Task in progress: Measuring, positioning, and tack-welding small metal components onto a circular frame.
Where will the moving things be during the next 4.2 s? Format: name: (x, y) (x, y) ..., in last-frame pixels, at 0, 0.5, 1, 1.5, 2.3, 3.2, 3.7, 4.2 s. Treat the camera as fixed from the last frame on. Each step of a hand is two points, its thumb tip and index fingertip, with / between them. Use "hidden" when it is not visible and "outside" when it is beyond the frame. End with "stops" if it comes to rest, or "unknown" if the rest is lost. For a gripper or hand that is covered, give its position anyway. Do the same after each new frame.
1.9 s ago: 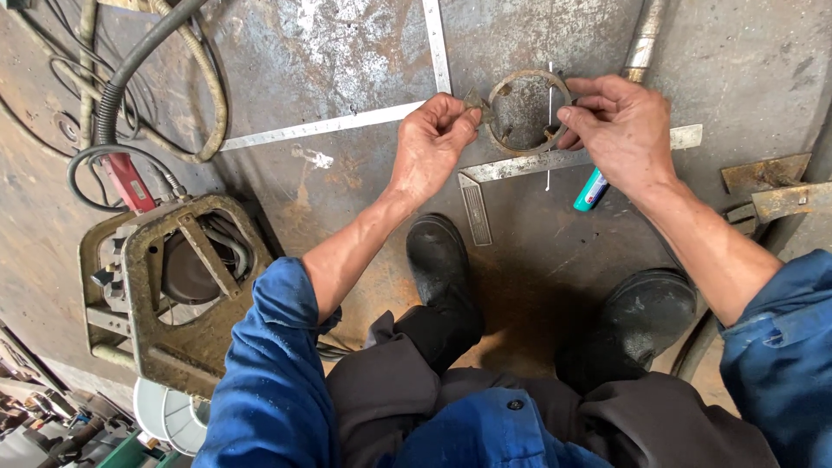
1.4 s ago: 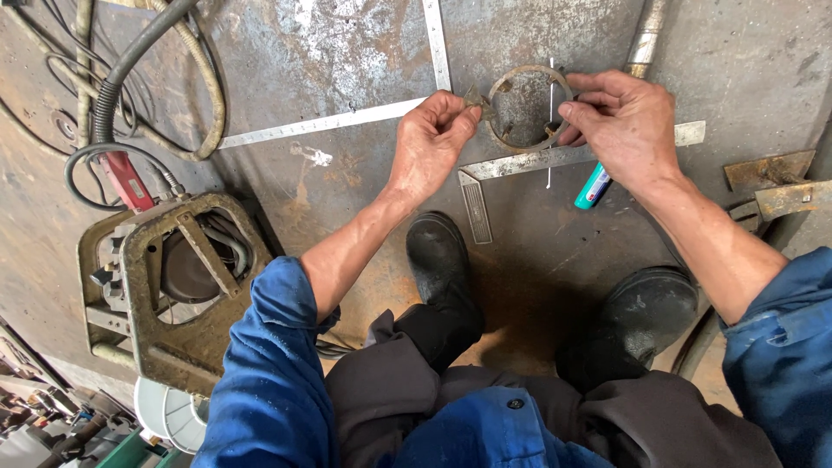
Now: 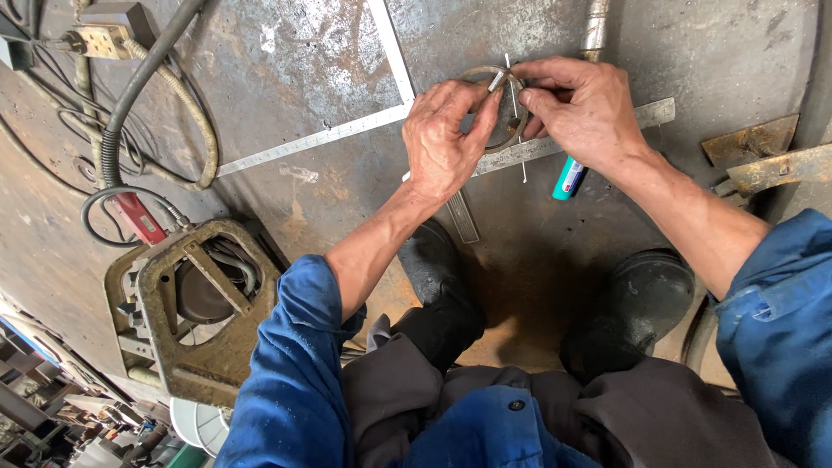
welding torch: (595, 32) (595, 32) (595, 32) (610, 168) (621, 169) (601, 192) (660, 203) (779, 164)
right hand: (525, 95)/(513, 72) (524, 99)/(514, 71) (590, 148)/(615, 116) (582, 192)/(641, 128) (602, 205)/(653, 147) (617, 212)/(671, 162) (696, 210)/(722, 178) (771, 190)/(756, 201)

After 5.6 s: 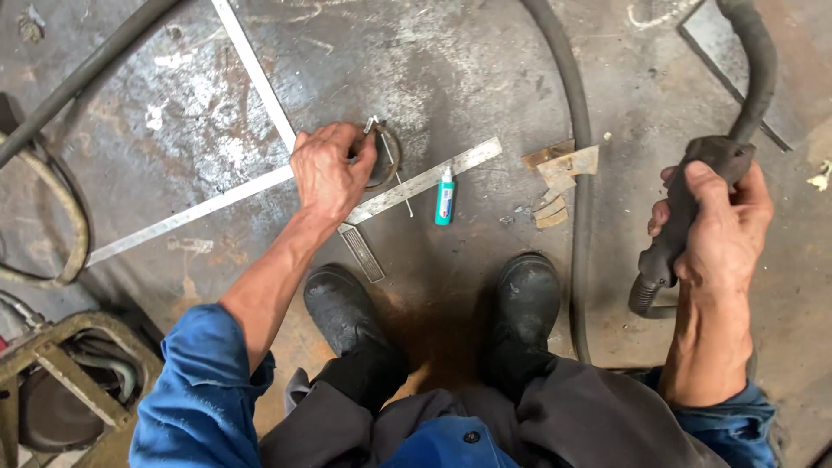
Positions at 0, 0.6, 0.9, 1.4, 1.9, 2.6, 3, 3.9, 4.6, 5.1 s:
welding torch: (728, 149) (750, 156) (719, 181) (688, 210) (557, 226) (544, 225) (542, 225) (550, 225) (551, 215) (523, 204)
small metal tab: (369, 125) (371, 126) (372, 128) (382, 123) (383, 120) (384, 121) (384, 122) (387, 123) (387, 123) (413, 119)
right hand: (691, 167)/(697, 160) (731, 169)/(718, 165) (747, 174)/(730, 169) (721, 186)/(687, 189) (558, 253)/(550, 242) (543, 252)/(539, 244) (542, 251)/(539, 247) (550, 253)/(547, 242) (547, 243)/(552, 211) (523, 222)/(547, 187)

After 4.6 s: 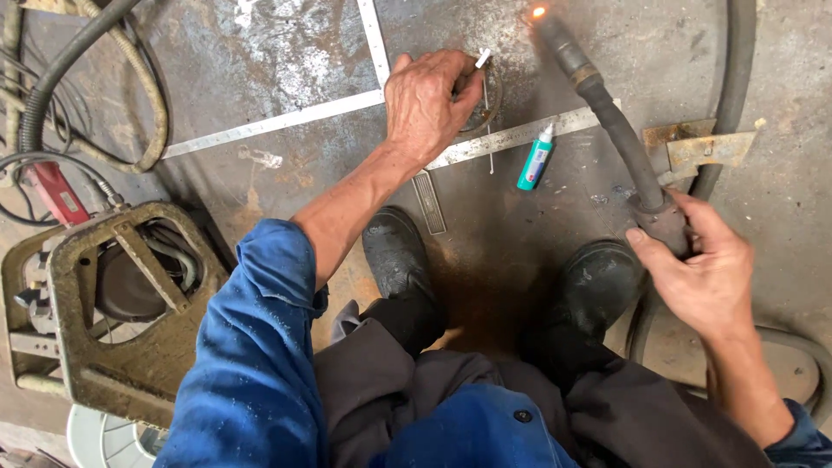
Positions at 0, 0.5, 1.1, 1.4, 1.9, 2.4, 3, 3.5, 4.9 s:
welding torch: (653, 208) (616, 187) (597, 181) (593, 138) stops
metal ring frame: (477, 99) (477, 99) (477, 99) (477, 99) (477, 99) (467, 89) (469, 89) (470, 90) (471, 81)
small metal tab: (482, 58) (510, 60) (510, 60) (510, 60) (510, 60) (519, 65) (517, 68) (514, 66) (492, 50)
left hand: (479, 76)/(467, 80) (446, 78)/(443, 82) (443, 76)/(447, 90) (420, 73)/(418, 87) (424, 93)/(422, 86) (443, 90)/(437, 84) (443, 91)/(435, 82) (444, 92)/(437, 83) (441, 80)/(439, 85)
right hand: (635, 238)/(651, 203) (606, 207)/(651, 174) (596, 211)/(644, 172) (612, 206)/(646, 179) (567, 139)/(569, 132) (510, 88)/(516, 87) (513, 90)/(515, 96) (513, 90)/(515, 94) (520, 98)/(523, 96)

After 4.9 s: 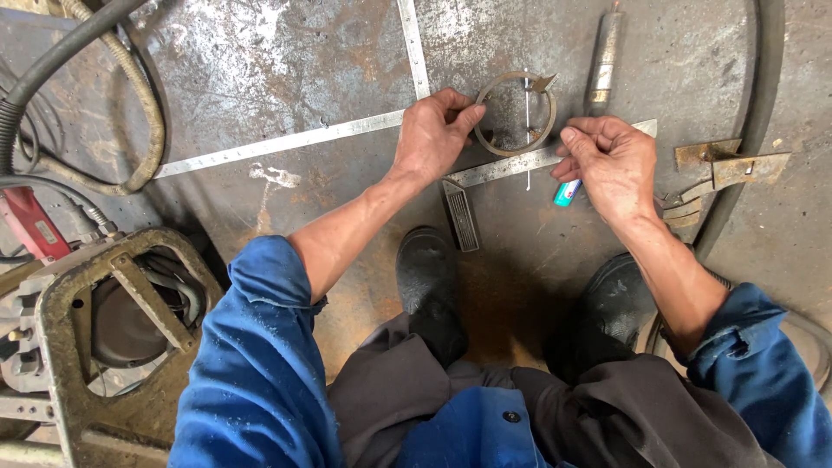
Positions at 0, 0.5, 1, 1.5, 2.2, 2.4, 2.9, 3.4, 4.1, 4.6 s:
metal ring frame: (515, 113) (521, 96) stops
small metal tab: (542, 82) (558, 57) stops
small metal tab: hidden hidden hidden (714, 166) (656, 219) (595, 223) (546, 207) (478, 90) (487, 102) (503, 89)
left hand: (480, 109)/(474, 113) (482, 104)/(468, 102) (604, 175)/(598, 167) (631, 191)/(618, 183) (539, 218)/(532, 216) (574, 231)/(582, 235) (546, 221)/(545, 212) (480, 102)/(478, 90) (492, 116)/(479, 107) (486, 88)/(484, 73)
right hand: (566, 131)/(566, 127) (582, 143)/(582, 134) (713, 156)/(713, 149) (699, 183)/(736, 170) (654, 228)/(684, 200) (594, 251)/(606, 199) (560, 220)/(554, 191) (588, 190)/(587, 166) (493, 110)/(513, 100) (519, 103)/(520, 92)

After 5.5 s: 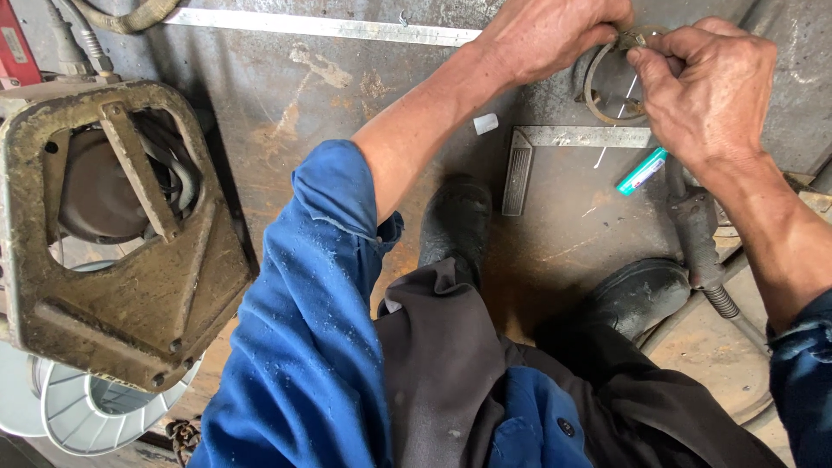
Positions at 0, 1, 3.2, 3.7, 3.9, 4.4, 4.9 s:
welding torch: (686, 202) (686, 202) (686, 266) (684, 262) (680, 260) (669, 269) (667, 281)
small metal tab: (630, 42) (633, 47) hidden (648, 29) (649, 29) (648, 38) (642, 6)
right hand: (652, 65)/(654, 54) (680, 163)/(734, 149) (662, 276)/(694, 264) (660, 273)/(690, 261) (658, 273)/(689, 260) (653, 276)/(680, 265) (649, 287)/(680, 265)

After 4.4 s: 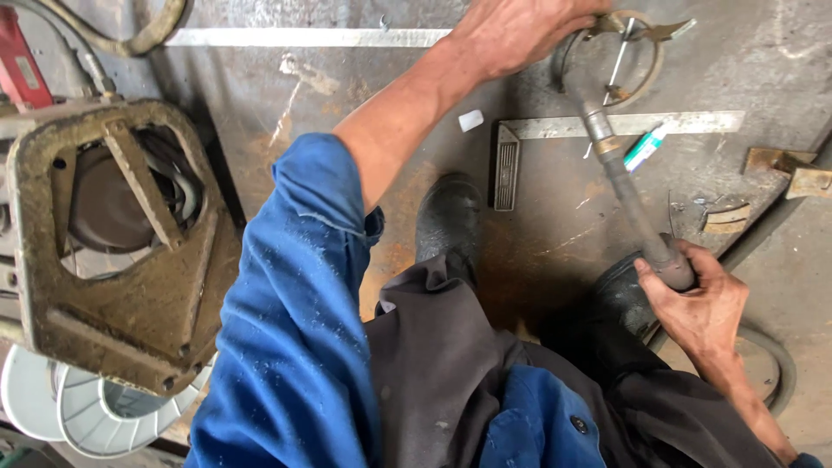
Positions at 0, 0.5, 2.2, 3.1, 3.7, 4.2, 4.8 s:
welding torch: (660, 252) (654, 264) (667, 265) (676, 258) (680, 262) (678, 261) outside
small metal tab: (611, 22) outside (632, 19) (621, 25) (627, 28) (634, 26) (645, 23)
left hand: (591, 26)/(603, 4) (585, 6)/outside (626, 16)/(615, 18) (614, 22)/(607, 24) (616, 28)/(611, 26) (610, 26)/(607, 28) (629, 23)/(647, 13)
right hand: (645, 261)/(673, 248) (642, 272)/(671, 248) (654, 275)/(679, 259) (661, 269)/(687, 257) (663, 271)/(690, 258) (660, 269)/(689, 257) (774, 266)/(784, 274)

